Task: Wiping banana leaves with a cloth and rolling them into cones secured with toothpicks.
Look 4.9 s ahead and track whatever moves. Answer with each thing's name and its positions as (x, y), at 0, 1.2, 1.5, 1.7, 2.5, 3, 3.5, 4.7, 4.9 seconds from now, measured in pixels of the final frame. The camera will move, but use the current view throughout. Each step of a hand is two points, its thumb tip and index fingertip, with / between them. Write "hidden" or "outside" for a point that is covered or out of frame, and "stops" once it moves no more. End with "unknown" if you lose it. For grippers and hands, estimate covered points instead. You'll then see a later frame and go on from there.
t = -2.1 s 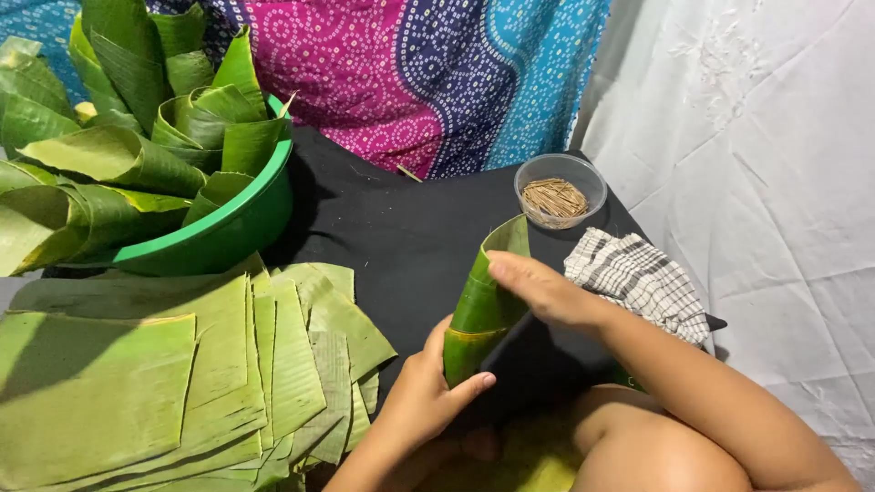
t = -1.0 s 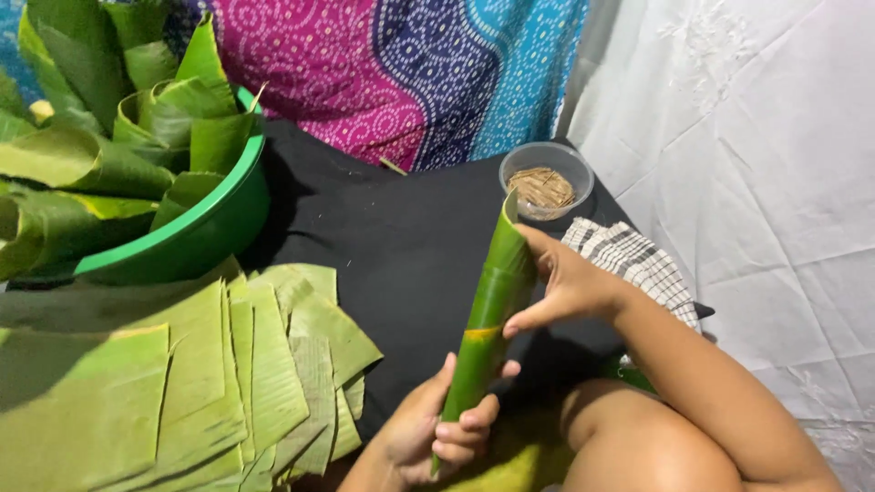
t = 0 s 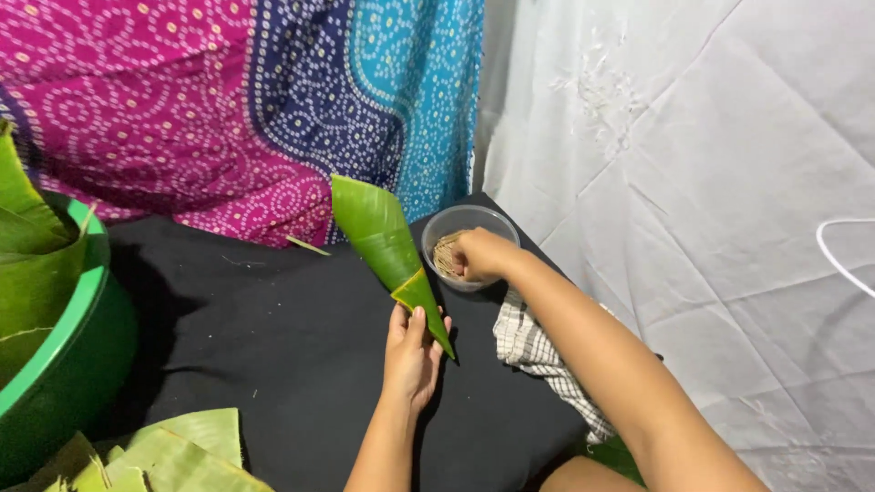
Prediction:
banana leaf cone with yellow edge: (391, 257) (397, 244) (400, 247) (399, 247) (405, 248) (403, 254) (399, 263) (416, 249) (410, 243)
wooden toothpick: hidden (441, 271) (441, 277) (439, 278) (444, 283) (441, 284) (429, 294) hidden hidden
left hand: (419, 305)/(405, 294) (436, 310)/(430, 293) (437, 313)/(435, 298) (436, 311)/(436, 296) (434, 315)/(429, 291) (433, 317)/(433, 296) (447, 324)/(415, 289) (397, 296)/(428, 306) (393, 301)/(434, 333)
right hand: (470, 277)/(460, 275) (451, 258)/(450, 251) (451, 261)/(450, 255) (450, 263)/(449, 257) (449, 267)/(447, 263) (442, 272)/(442, 267) (431, 291)/(431, 282) (431, 272)/(434, 245) (430, 290)/(426, 243)

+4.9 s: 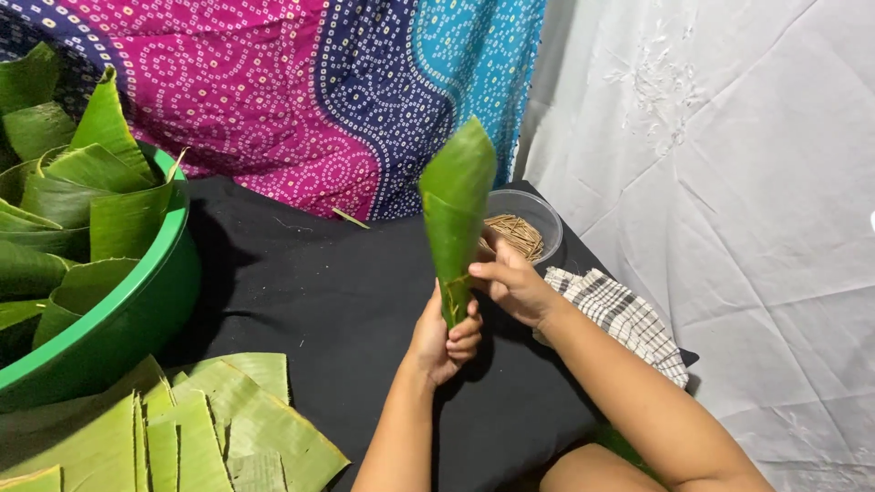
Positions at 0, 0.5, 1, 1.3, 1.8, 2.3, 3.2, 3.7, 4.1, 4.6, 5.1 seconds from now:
banana leaf cone with yellow edge: (455, 219) (465, 220) (429, 213) (315, 203) (41, 137) (114, 205) (89, 243) stops
rectangular banana leaf with small slits: hidden hidden hidden hidden hidden hidden (201, 462) (219, 435) (346, 367) (416, 376) (390, 386)
white checkered cloth: (618, 320) (618, 320) (618, 320) (618, 320) (618, 320) (618, 320) (618, 320) (618, 320) (618, 320) (595, 340) (400, 417)
left hand: (432, 275)/(469, 308) (455, 279)/(467, 279) (420, 275)/(417, 250) (343, 252)/(300, 219) (34, 187)/(62, 151) (113, 248)/(100, 231) outside/(120, 473) outside/(132, 463) outside/(195, 455) (345, 481)/(337, 469) (312, 459)/(292, 408)
right hand: (471, 266)/(468, 222) (475, 244)/(507, 190) (450, 256)/(449, 234) (361, 212)/(349, 184) (132, 139)/(103, 122) (179, 210)/(190, 193) (195, 443)/(193, 403) (271, 378)/(263, 324) (456, 288)/(438, 258) (573, 343)/(559, 286) (401, 334)/(408, 289)

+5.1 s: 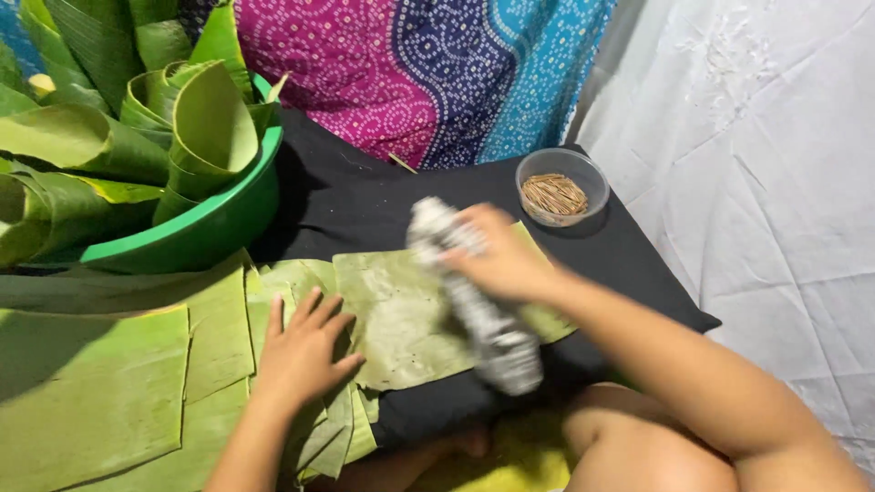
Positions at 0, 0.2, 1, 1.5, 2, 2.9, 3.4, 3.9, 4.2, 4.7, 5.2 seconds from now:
rectangular banana leaf with small slits: (431, 312) (466, 286) (449, 309) (452, 301) (455, 260) (451, 301) (483, 278) (435, 320) (441, 314) (482, 284) (457, 305)
white checkered cloth: (472, 294) (382, 307) (592, 290) (643, 278) (643, 278) (621, 285) (400, 317) (454, 278) (503, 261) (435, 314) (592, 281)
left hand: (361, 358)/(346, 315) (356, 357)/(337, 329) (389, 397)/(365, 323) (375, 377)/(377, 364) (345, 293)/(347, 294) (391, 364)/(358, 298) (399, 373)/(364, 301) (395, 378)/(355, 308) (395, 378)/(354, 310) (395, 379)/(352, 306) (392, 372)/(372, 299)
right hand: (453, 260)/(461, 224) (360, 336)/(347, 287) (600, 276)/(583, 273) (580, 354)/(534, 296) (616, 208)/(612, 195) (624, 273)/(612, 236) (393, 311)/(383, 281) (442, 283)/(428, 250) (490, 262)/(485, 230) (426, 334)/(398, 296) (593, 281)/(570, 252)

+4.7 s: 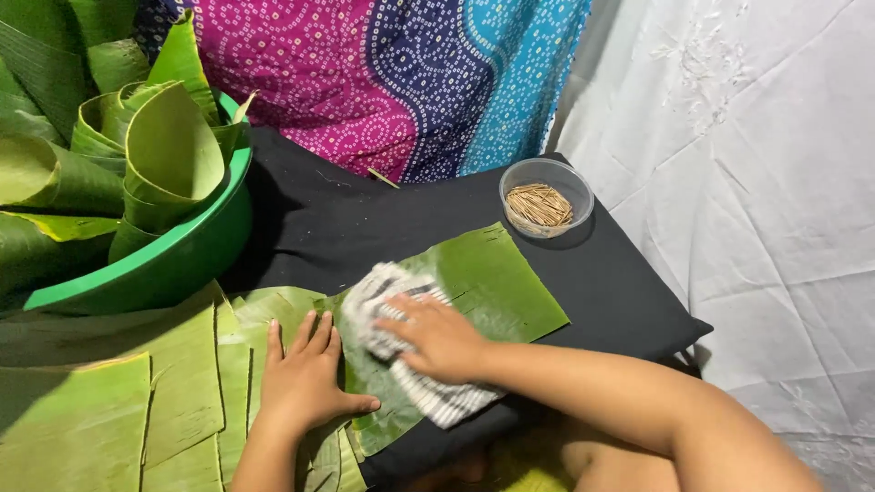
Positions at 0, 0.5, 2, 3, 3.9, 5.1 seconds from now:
rectangular banana leaf with small slits: (465, 301) (440, 325) (505, 234) (471, 372) (454, 326) (476, 347)
white checkered cloth: (413, 342) (574, 296) (614, 286) stops
left hand: (378, 408)/(329, 332) (374, 401)/(350, 325) (402, 355)/(408, 319) (391, 397)/(358, 327) (449, 393)/(453, 325) (463, 405)/(419, 321)
right hand: (408, 359)/(377, 321) (577, 291)/(553, 264) (563, 246)/(540, 240) (489, 269)/(505, 276) (505, 365)/(477, 354) (489, 307)/(471, 324)

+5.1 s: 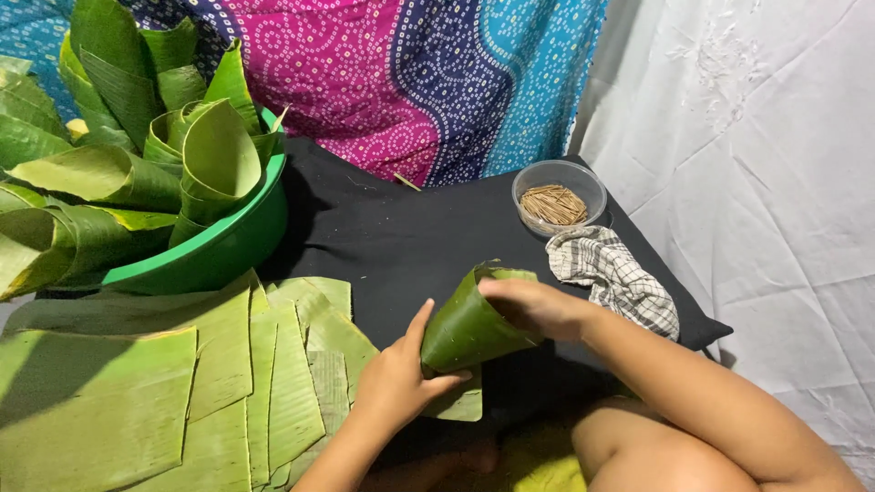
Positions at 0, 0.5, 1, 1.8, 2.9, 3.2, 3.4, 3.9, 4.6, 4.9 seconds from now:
rectangular banana leaf with small slits: (476, 325) (474, 318) (466, 309) (458, 331) (453, 318) (464, 293) (477, 296) (461, 205) (498, 201) (495, 200)
left hand: (463, 378)/(425, 301) (449, 370)/(427, 300) (424, 364)/(420, 296) (374, 409)/(438, 386) (402, 315)/(453, 342) (454, 357)/(433, 307) (457, 369)/(439, 318) (443, 254)/(467, 270) (507, 238)/(514, 228) (504, 233)/(512, 224)
right hand: (487, 287)/(472, 304) (492, 263)/(475, 283) (480, 283)/(495, 294) (501, 307)/(484, 319) (486, 336)/(471, 300) (483, 321)/(476, 286) (490, 333)/(475, 299) (555, 198)/(553, 170) (537, 222)/(537, 217) (532, 212)/(534, 213)

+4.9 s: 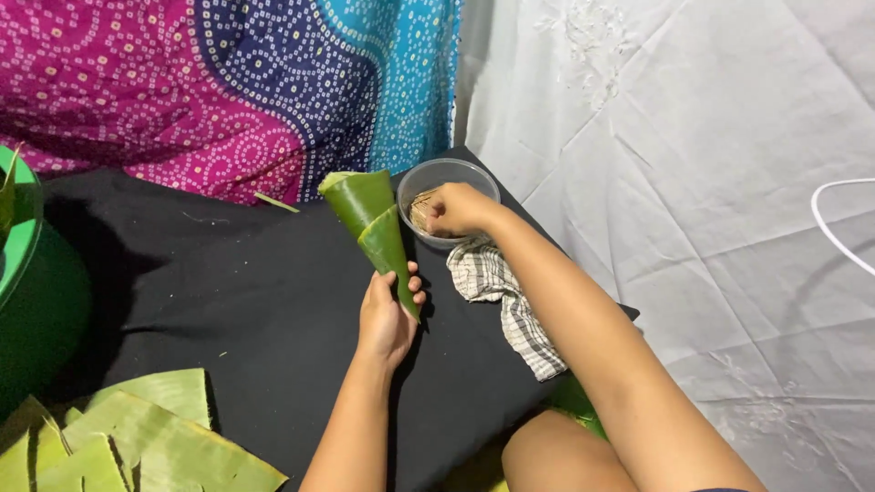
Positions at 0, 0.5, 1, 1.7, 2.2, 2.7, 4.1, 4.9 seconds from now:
rectangular banana leaf with small slits: (375, 232) (369, 229) (366, 229) (367, 225) (365, 225) (364, 229) (363, 211) (367, 203)
left hand: (393, 271)/(402, 256) (391, 268)/(399, 253) (389, 269)/(396, 254) (388, 265)/(396, 250) (387, 267)/(395, 250) (388, 269)/(394, 253) (374, 269)/(390, 249) (379, 273)/(386, 241)
right hand: (429, 229)/(432, 228) (454, 207)/(447, 203) (425, 218)/(433, 216) (445, 200)/(443, 196) (448, 206)/(445, 197) (425, 223)/(428, 220) (403, 238)/(404, 227) (412, 226)/(412, 220)

